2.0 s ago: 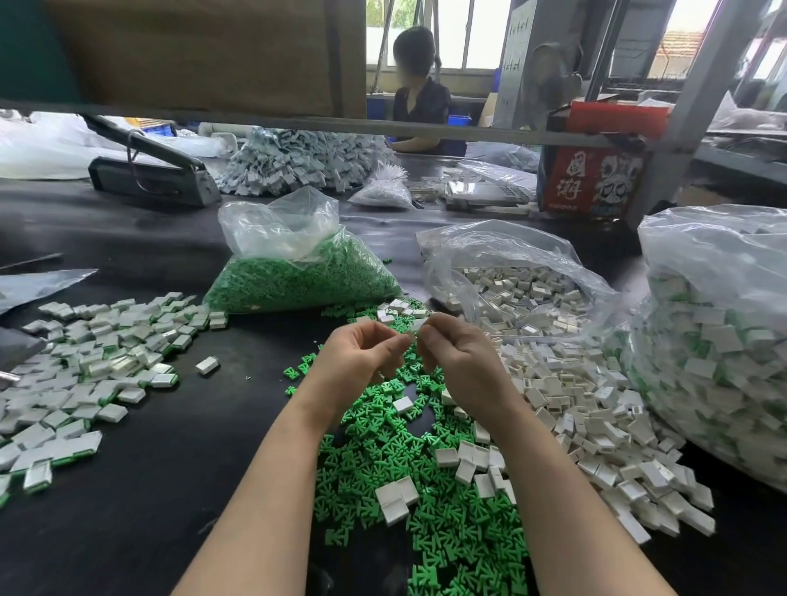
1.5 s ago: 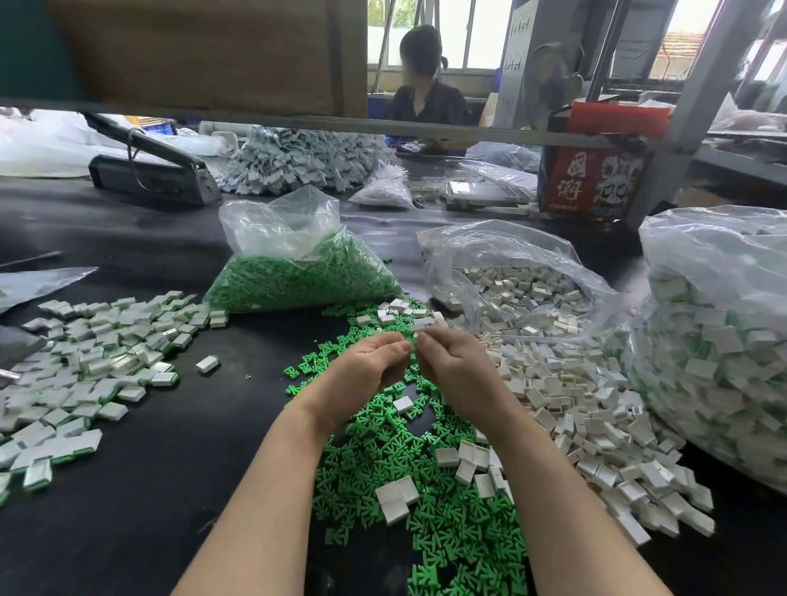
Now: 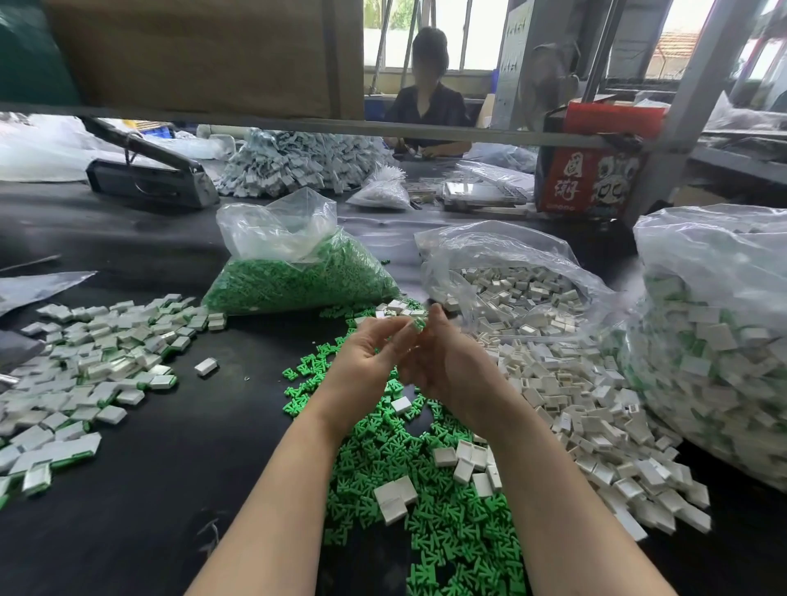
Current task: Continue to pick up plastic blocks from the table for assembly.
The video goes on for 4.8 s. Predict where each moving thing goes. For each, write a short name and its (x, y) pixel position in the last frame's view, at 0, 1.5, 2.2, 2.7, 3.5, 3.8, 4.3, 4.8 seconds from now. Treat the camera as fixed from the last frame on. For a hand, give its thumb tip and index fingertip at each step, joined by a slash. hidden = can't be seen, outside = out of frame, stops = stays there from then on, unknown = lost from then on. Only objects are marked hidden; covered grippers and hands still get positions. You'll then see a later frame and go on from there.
white plastic block with green insert: (418, 326) (412, 324) (411, 319) (324, 343) (211, 374) stops
small white plastic shell: (401, 404) (401, 404) (401, 404) (401, 404) (400, 401) (405, 349) (384, 325) (378, 315)
small green plastic clip: hidden hidden hidden hidden hidden hidden (385, 398) (404, 333)
left hand: (417, 326)/(429, 325) (419, 330)/(424, 339) (411, 324)/(421, 328) (288, 342)/(279, 339) (356, 332)/(357, 331) (404, 345)/(403, 344) (395, 332)/(386, 313) (373, 312)/(368, 302)
right hand: (430, 305)/(392, 349) (407, 326)/(392, 351) (421, 318)/(398, 343) (424, 341)/(421, 361) (399, 392)/(403, 388) (399, 353)/(403, 345) (382, 396)/(382, 382) (408, 337)/(405, 331)

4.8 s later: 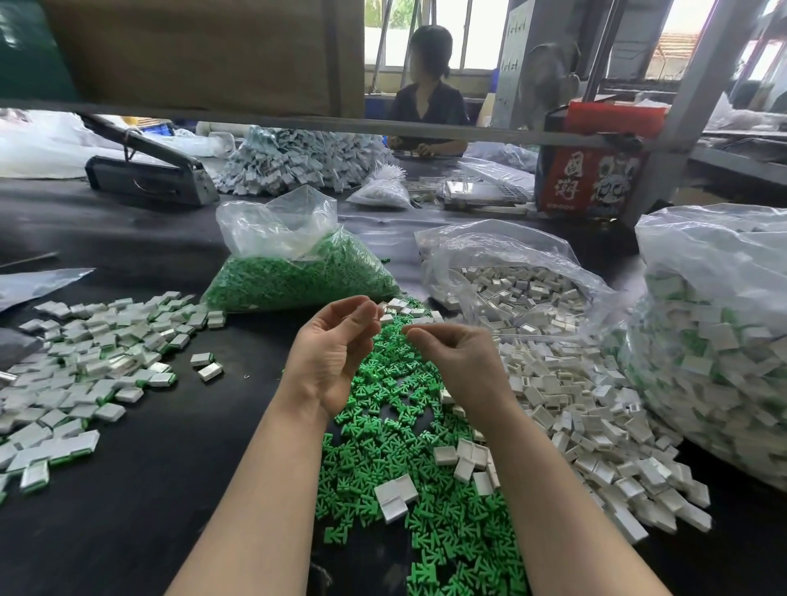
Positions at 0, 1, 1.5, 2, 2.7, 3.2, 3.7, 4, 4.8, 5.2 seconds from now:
small white plastic shell: (379, 313) (393, 311) (397, 308) (394, 309) (412, 319) (414, 321) (414, 320) (413, 318) (416, 327) (417, 329)
small green plastic clip: (405, 332) (418, 312) (421, 310) (418, 310) (430, 307) (424, 311) (423, 311) (423, 311) (422, 323) (421, 327)
left hand: (373, 310)/(368, 300) (387, 314)/(387, 303) (387, 315)/(394, 301) (393, 319)/(393, 296) (415, 330)/(410, 314) (419, 331)/(414, 318) (417, 327)/(413, 317) (416, 326)/(412, 314) (418, 331)/(420, 326) (419, 334)/(419, 329)
right hand: (408, 335)/(405, 329) (419, 323)/(424, 313) (423, 319)/(425, 308) (427, 315)/(423, 309) (434, 312)/(431, 304) (426, 311)/(431, 309) (424, 312)/(429, 310) (427, 310)/(427, 311) (423, 319)/(422, 341) (425, 319)/(423, 350)

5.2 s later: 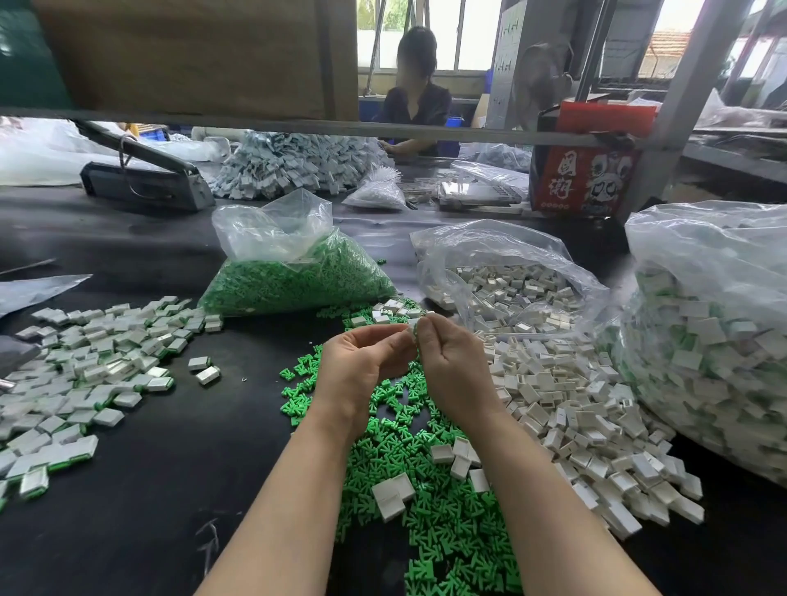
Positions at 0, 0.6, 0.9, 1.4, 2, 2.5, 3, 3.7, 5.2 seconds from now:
small white plastic shell: (412, 329) (415, 332) (420, 330) (432, 319) (436, 316) (440, 312) (444, 312) (432, 318) (431, 326)
small green plastic clip: (416, 327) (417, 330) hidden hidden hidden hidden (448, 312) hidden (432, 330)
left hand: (413, 334)/(414, 329) (417, 340)/(419, 336) (419, 337)/(420, 334) (430, 330)/(433, 325) (430, 323)/(435, 317) (436, 317)/(443, 310) (440, 317)/(445, 313) (430, 325)/(435, 319) (424, 325)/(438, 353)
right hand: (420, 319)/(418, 350) (420, 325)/(416, 351) (424, 323)/(417, 337) (438, 319)/(432, 336) (441, 307)/(435, 329) (449, 304)/(441, 328) (459, 305)/(440, 329) (439, 317)/(435, 344) (437, 326)/(444, 346)

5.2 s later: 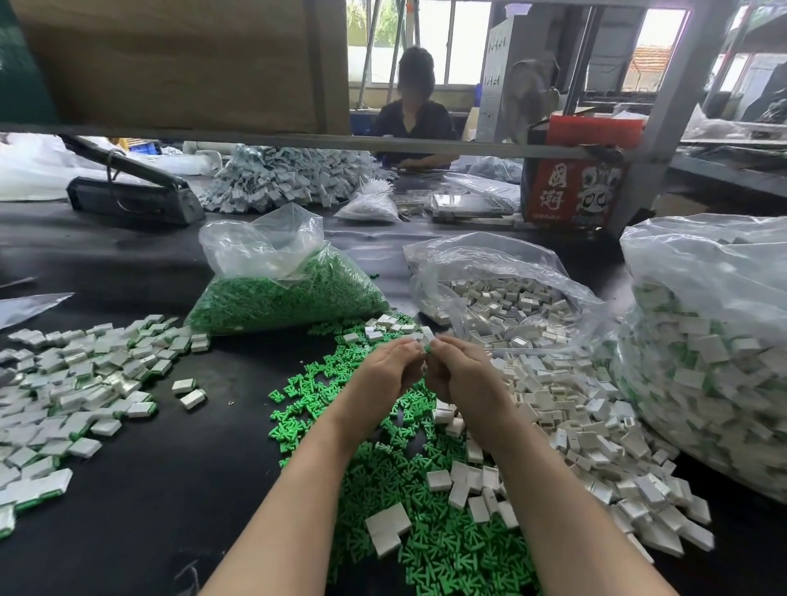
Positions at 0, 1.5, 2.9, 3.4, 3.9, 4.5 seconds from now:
small white plastic shell: (425, 345) (419, 338) (425, 345) (426, 347) (423, 350) (401, 354)
left hand: (419, 344)/(433, 374) (406, 342)/(420, 357) (425, 349)/(448, 351) (427, 349)/(450, 354) (421, 349)/(448, 359) (394, 347)/(386, 366)
right hand: (432, 345)/(439, 366) (433, 332)/(437, 361) (432, 343)/(426, 379) (435, 345)/(427, 380) (426, 344)/(421, 379) (428, 342)/(428, 338)

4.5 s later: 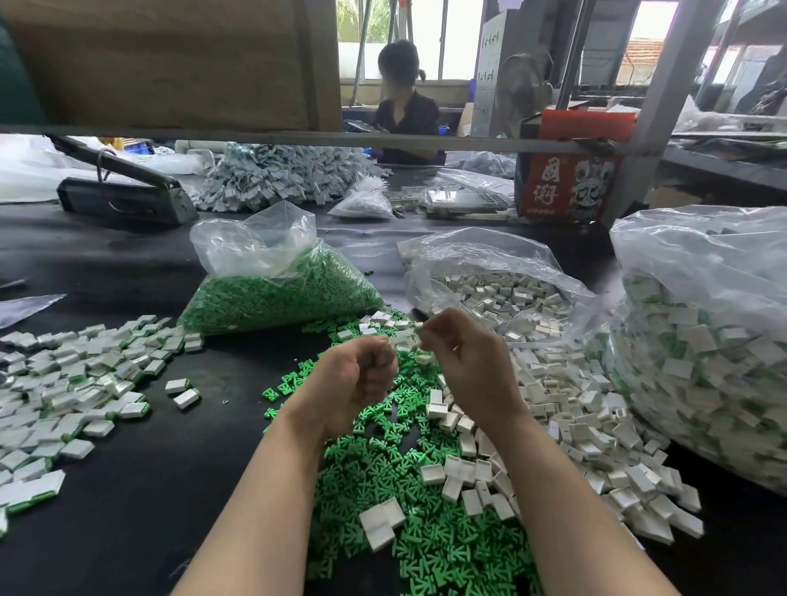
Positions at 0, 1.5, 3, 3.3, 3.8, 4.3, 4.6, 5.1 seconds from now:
small white plastic shell: (393, 350) (401, 341) (407, 342) (408, 347) (411, 349) (405, 344) (408, 344) (412, 350)
left hand: (386, 343)/(379, 362) (399, 340)/(401, 364) (407, 345)/(424, 359) (406, 347)/(410, 371) (413, 352)/(410, 374) (406, 347)/(428, 356) (407, 348)/(424, 357) (419, 351)/(431, 368)
right hand: (420, 337)/(421, 333) (403, 337)/(408, 374) (410, 332)/(403, 363) (410, 346)/(409, 369) (412, 354)/(417, 377) (406, 343)/(400, 374) (412, 335)/(407, 372) (416, 340)/(418, 383)

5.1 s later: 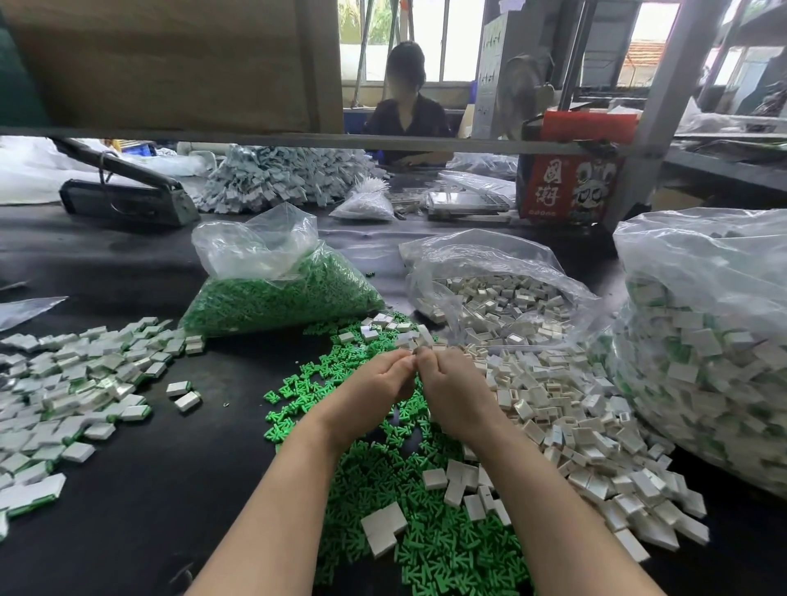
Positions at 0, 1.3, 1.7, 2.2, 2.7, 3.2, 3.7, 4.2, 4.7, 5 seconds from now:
left hand: (421, 355)/(433, 371) (418, 359)/(441, 371) (411, 349)/(429, 362) (412, 354)/(422, 377) (415, 354)/(444, 368) (405, 350)/(419, 370) (412, 355)/(420, 376) (404, 350)/(417, 371) (415, 351)/(419, 368) (413, 354)/(422, 377)
right hand: (418, 343)/(421, 386) (420, 348)/(418, 392) (417, 340)/(423, 374) (414, 337)/(417, 384) (413, 336)/(400, 381) (411, 342)/(412, 381) (412, 350)/(428, 379) (406, 344)/(401, 365) (422, 339)/(411, 367) (419, 345)/(408, 373)

